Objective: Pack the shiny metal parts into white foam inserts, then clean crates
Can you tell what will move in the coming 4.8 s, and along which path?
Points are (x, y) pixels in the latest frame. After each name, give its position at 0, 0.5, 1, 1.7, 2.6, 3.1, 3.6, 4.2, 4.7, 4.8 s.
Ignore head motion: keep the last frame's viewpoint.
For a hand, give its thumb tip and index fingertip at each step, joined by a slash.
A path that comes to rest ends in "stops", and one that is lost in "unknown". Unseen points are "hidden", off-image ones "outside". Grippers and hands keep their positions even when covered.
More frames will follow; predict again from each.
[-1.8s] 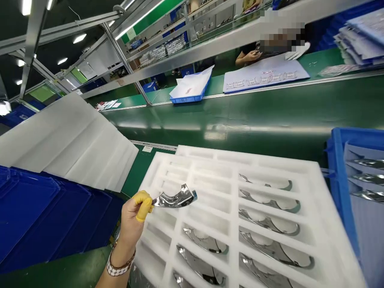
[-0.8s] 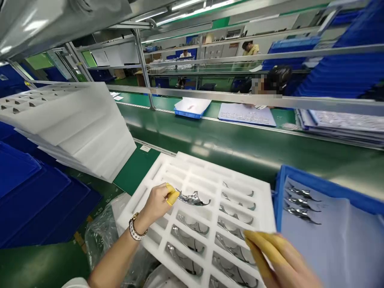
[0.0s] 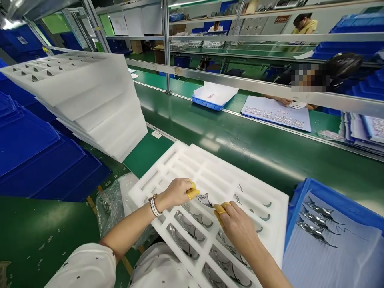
curved chrome metal part: (314, 232) (314, 232) (314, 232) (314, 232) (314, 232) (327, 233) (330, 200) (191, 167) (205, 176) (207, 176)
curved chrome metal part: (317, 221) (317, 221) (317, 221) (317, 221) (317, 221) (339, 221) (377, 244) (210, 191) (207, 190) (207, 190)
left hand: (197, 190)/(187, 194) (189, 181)/(181, 186) (193, 193)/(192, 188) (195, 171)/(195, 170) (313, 224)/(304, 222) (318, 228)/(309, 224) (297, 191)/(294, 195) (175, 173)/(174, 176) (184, 179)/(184, 182) (184, 179)/(184, 181)
right hand: (220, 209)/(220, 216) (226, 212)/(221, 219) (219, 208)/(214, 215) (378, 283)/(356, 268) (356, 238)/(342, 232) (365, 244)/(352, 240) outside/(382, 252) (228, 197)/(223, 203) stops

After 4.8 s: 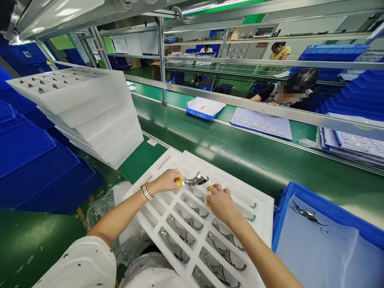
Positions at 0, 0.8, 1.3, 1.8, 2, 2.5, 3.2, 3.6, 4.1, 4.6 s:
curved chrome metal part: (196, 180) (201, 185) (202, 186) stops
curved chrome metal part: (308, 215) (308, 215) (308, 215) (308, 215) (308, 215) (310, 211) (269, 184) (206, 175) stops
white slotted foam insert: (195, 220) (195, 220) (195, 220) (195, 220) (195, 220) (195, 220) (195, 220) (193, 216) (195, 215) (187, 216)
left hand: (176, 183)/(175, 185) (189, 172)/(189, 175) (196, 178)/(191, 175) (192, 175)/(189, 174) (192, 168)/(187, 169) (190, 176)/(193, 172) (173, 175)/(174, 173) (157, 176)/(161, 172) (149, 176)/(149, 174) (153, 176)/(152, 174)
right hand: (215, 200)/(211, 207) (215, 192)/(211, 193) (216, 192)/(210, 194) (291, 211)/(279, 204) (373, 256)/(357, 245) (350, 232)/(333, 227) (298, 213)/(286, 206) (222, 180)/(215, 182) (224, 181)/(219, 187) (221, 183)/(216, 181)

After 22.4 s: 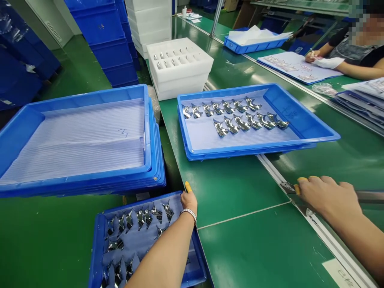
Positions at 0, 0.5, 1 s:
right hand: (304, 185)/(305, 192) (323, 186)/(325, 196) (332, 182)/(330, 195)

